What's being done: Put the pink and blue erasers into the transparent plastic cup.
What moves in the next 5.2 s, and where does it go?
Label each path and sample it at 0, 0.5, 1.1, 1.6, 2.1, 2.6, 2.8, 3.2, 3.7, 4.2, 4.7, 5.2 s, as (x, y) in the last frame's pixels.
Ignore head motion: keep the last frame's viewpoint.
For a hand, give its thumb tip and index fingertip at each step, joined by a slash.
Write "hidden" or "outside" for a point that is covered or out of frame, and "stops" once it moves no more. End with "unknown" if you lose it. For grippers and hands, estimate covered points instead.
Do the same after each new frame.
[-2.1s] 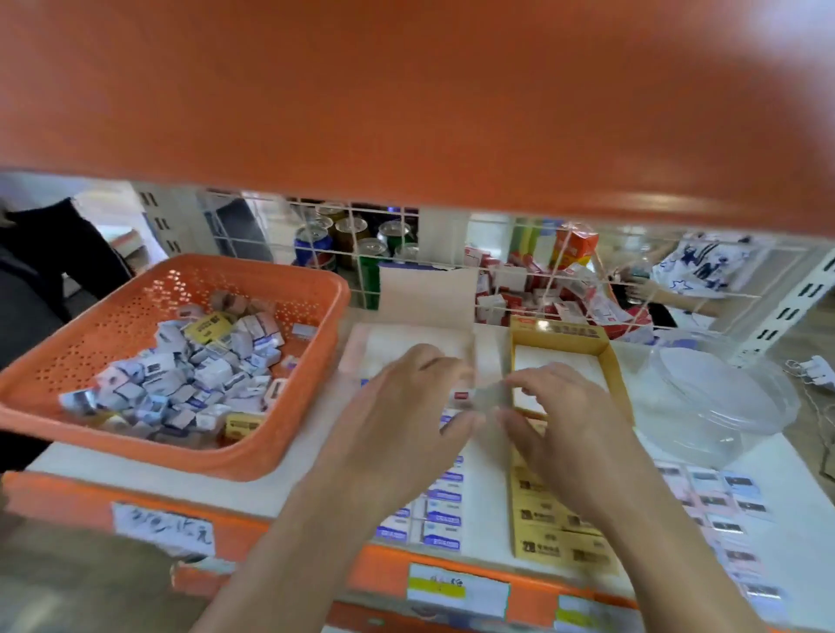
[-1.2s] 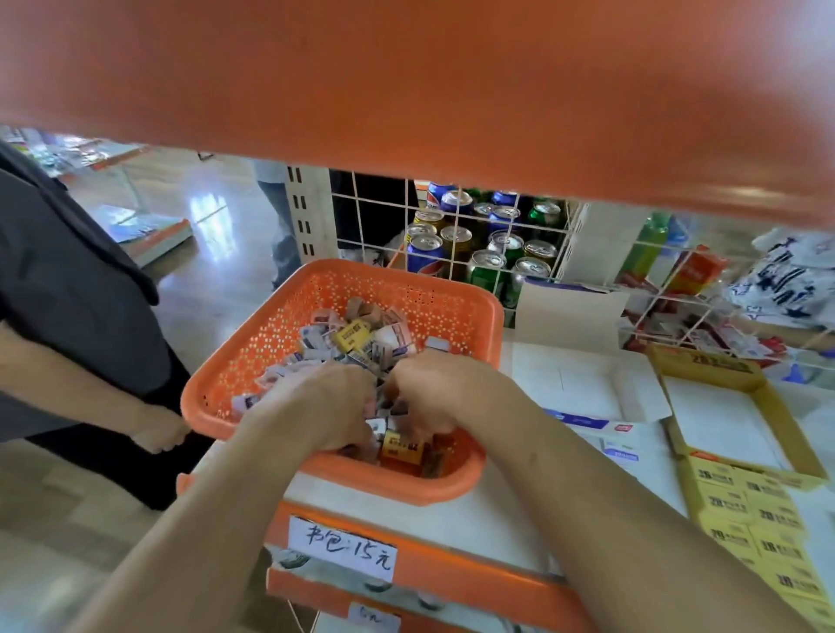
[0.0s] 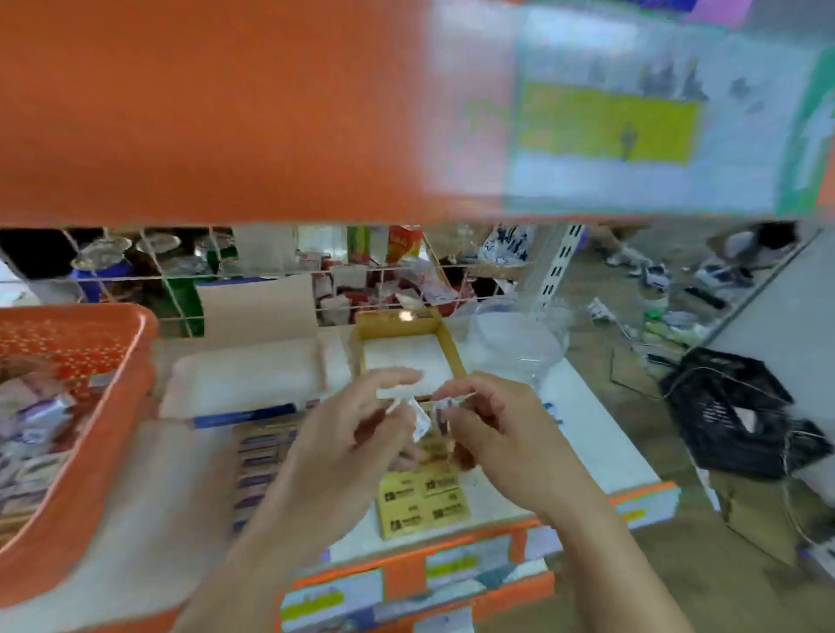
white pencil sharpener: (412, 418) (525, 433) (539, 440) (542, 435) (587, 438) (575, 456) stops
pale blue pencil sharpener: (445, 412) (558, 428) (562, 434) stops
yellow 2B eraser: (39, 529) (39, 529) (39, 529) (39, 529) (39, 529) (39, 529) (39, 529) (39, 529) (39, 529) (39, 529) (27, 545) (2, 519)
left hand: (416, 400)/(434, 383) (539, 445)/(538, 424) (548, 435)/(554, 431) (546, 439)/(550, 428) (595, 441)/(588, 423) (542, 443)/(521, 401) (541, 441)/(521, 403) (375, 417)/(357, 394) outside outside outside outside
right hand: (445, 406)/(432, 400) (551, 434)/(552, 426) (558, 444)/(589, 446) (569, 444)/(582, 433) (586, 454)/(592, 450) (587, 470)/(591, 444) (593, 463)/(596, 444) (429, 420)/(415, 406) outside (22, 513)/(13, 503) (6, 533)/outside outside

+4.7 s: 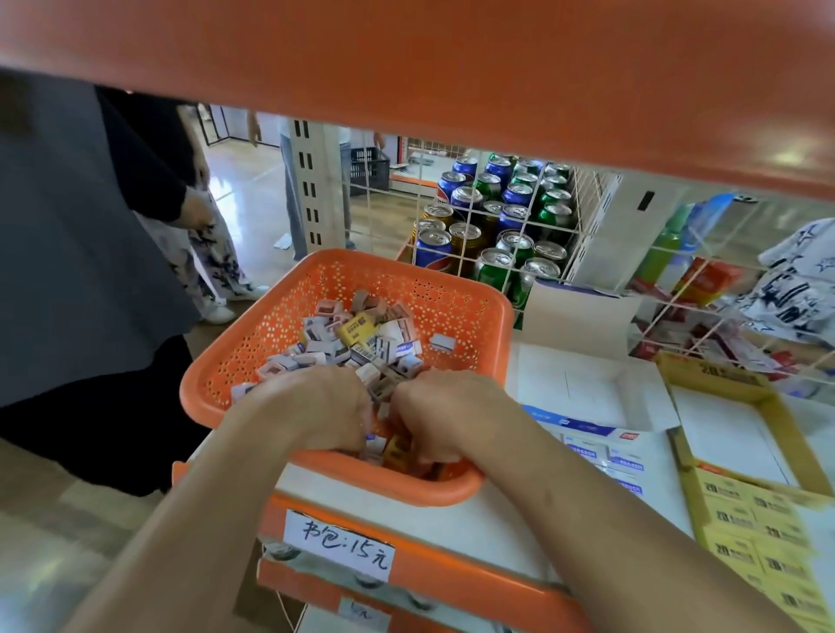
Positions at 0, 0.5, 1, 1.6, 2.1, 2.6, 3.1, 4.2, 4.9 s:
yellow 2B eraser: (398, 453) (394, 427) (408, 385) (425, 333) (644, 419) (802, 535) (803, 564) (796, 573) (781, 557)
yellow 2B eraser: (356, 330) (356, 330) (356, 330) (464, 364) (620, 414) (749, 529) (747, 549) (725, 542) (725, 542)
left hand: (360, 427)/(364, 430) (375, 429)/(346, 427) (366, 393)/(359, 393) (363, 344)/(363, 338) (643, 403)/(662, 385) (760, 547)/(768, 518) (752, 523)/(771, 525) (749, 557)/(745, 533) (762, 559)/(746, 536)
right hand: (405, 442)/(405, 424) (404, 433)/(418, 414) (401, 390)/(408, 376) (429, 338)/(420, 322) (644, 442)/(641, 400) (812, 559)/(820, 531) (832, 577)/outside (822, 612)/outside (804, 570)/outside

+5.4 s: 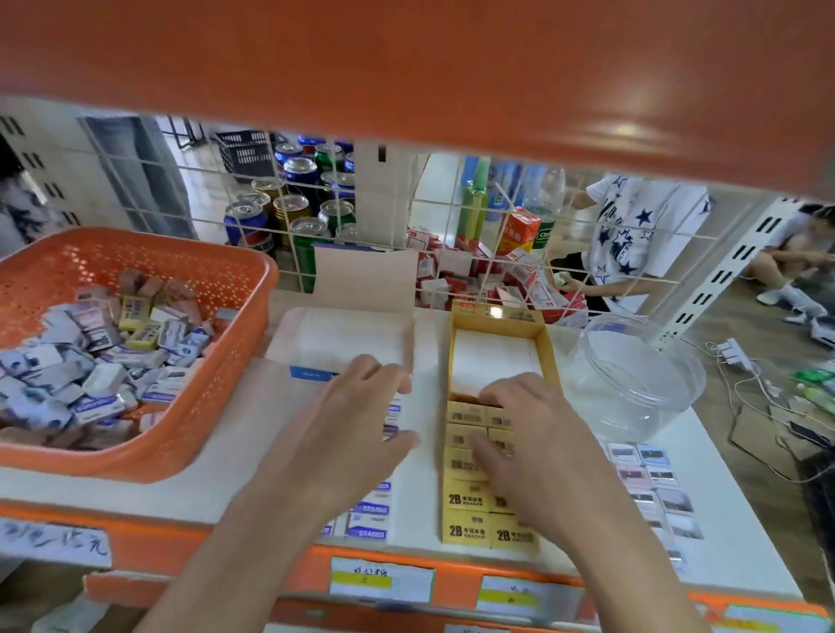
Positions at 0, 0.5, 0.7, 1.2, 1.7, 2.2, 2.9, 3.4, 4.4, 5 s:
blue and white eraser: hidden hidden hidden hidden (77, 370) (88, 328) (323, 433) (322, 427) (331, 415) (330, 418)
blue and white eraser: hidden hidden hidden hidden hidden (118, 320) (366, 423) stops
left hand: (428, 420)/(419, 385) (85, 375)/(65, 379) (87, 416)/(81, 390) (86, 407)/(84, 397) (75, 373)/(57, 369) (87, 344)/(60, 333) (327, 445)/(322, 426) (327, 431)/(319, 412) (318, 414)/(344, 393) (323, 417)/(324, 385)
right hand: (461, 424)/(467, 390) (136, 344)/(144, 339) (156, 364)/(152, 371) (158, 391)/(155, 388) (135, 424)/(137, 404) (150, 342)/(146, 323) (381, 433)/(373, 428) (371, 407)/(372, 398) (376, 407)/(376, 394) (375, 415)/(381, 382)

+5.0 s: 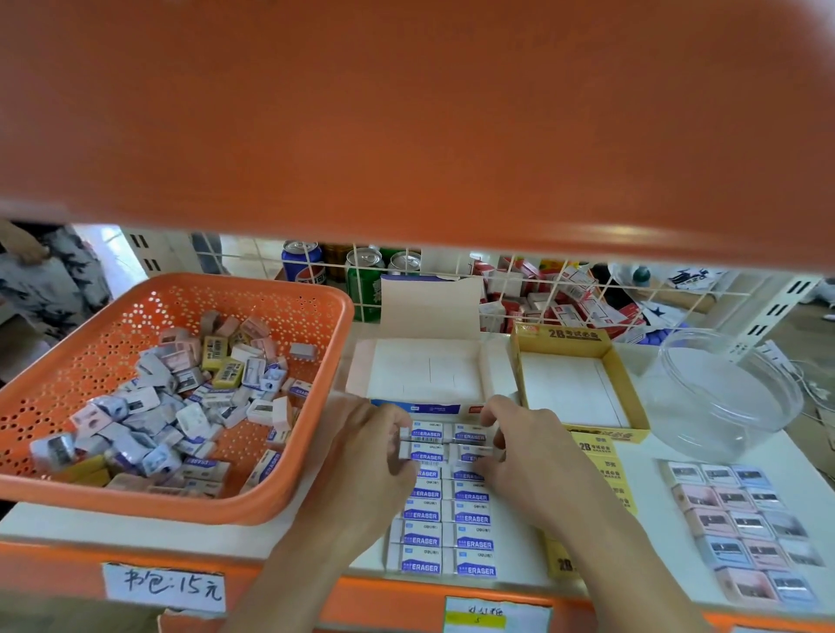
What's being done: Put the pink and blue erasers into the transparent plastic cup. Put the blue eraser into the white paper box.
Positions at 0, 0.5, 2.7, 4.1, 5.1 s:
left hand: (418, 451)/(420, 418) (429, 446)/(433, 400) (210, 456)/(218, 455) (414, 472)/(418, 463) (433, 461)/(420, 405)
right hand: (470, 447)/(470, 413) (469, 446)/(457, 413) (235, 429)/(229, 415) (473, 468)/(468, 477) (466, 470)/(468, 436)

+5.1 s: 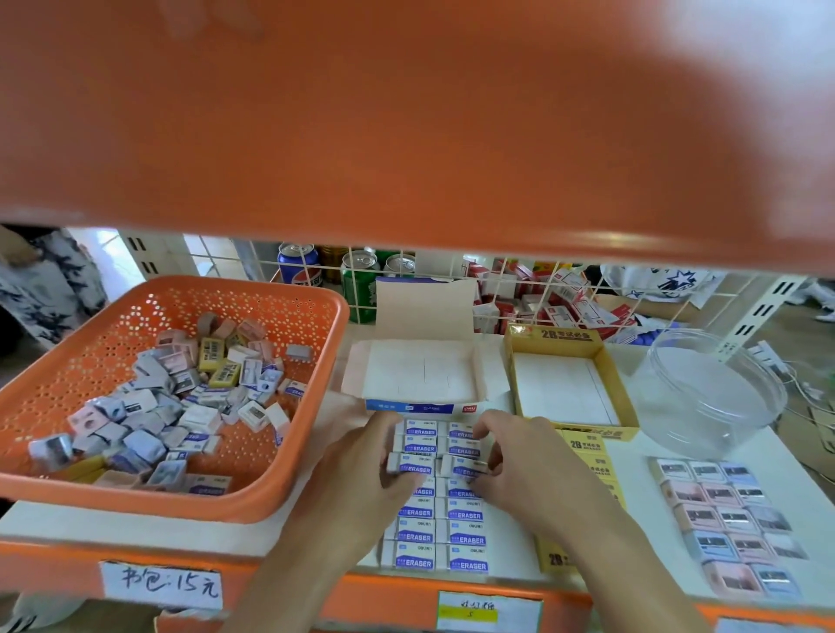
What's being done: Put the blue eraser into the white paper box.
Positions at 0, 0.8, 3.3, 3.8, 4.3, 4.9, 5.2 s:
blue and white eraser: hidden hidden hidden hidden (218, 453) (424, 406) (426, 432)
blue and white eraser: hidden hidden (246, 372) (254, 387) (262, 383) (473, 409) (493, 454)
right hand: (459, 468)/(461, 434) (466, 462)/(456, 445) (241, 336)/(231, 332) (246, 366)/(239, 361) (250, 375)/(264, 375) (482, 404)/(467, 395) (495, 436)/(492, 441)

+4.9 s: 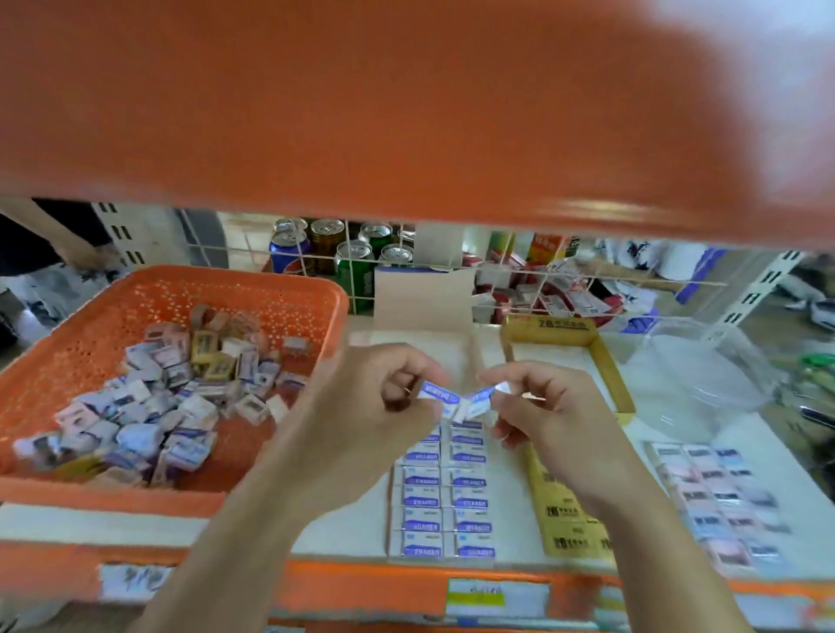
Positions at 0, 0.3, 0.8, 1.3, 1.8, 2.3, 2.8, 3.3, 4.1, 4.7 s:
blue and white eraser: (438, 397) (437, 423) (425, 473) (415, 487) (404, 475) (414, 467) (410, 466) (428, 476) stops
blue and white eraser: (483, 399) (502, 444) (487, 490) (461, 475) stops
left hand: (435, 404)/(451, 392) (442, 420)/(451, 417) (436, 485)/(433, 461) (424, 498)/(415, 483) (415, 472)/(450, 449) (409, 479)/(435, 430) (420, 461)/(408, 461) (433, 465)/(416, 466) (452, 474)/(425, 391) (451, 485)/(417, 404)
right hand: (491, 394)/(477, 385) (503, 425)/(501, 431) (473, 476)/(477, 467) (451, 468)/(480, 464) (456, 479)/(461, 469) (465, 468)/(462, 464) (460, 470)/(473, 471) (460, 474)/(477, 465) (463, 476)/(461, 437) (460, 479)/(456, 440)

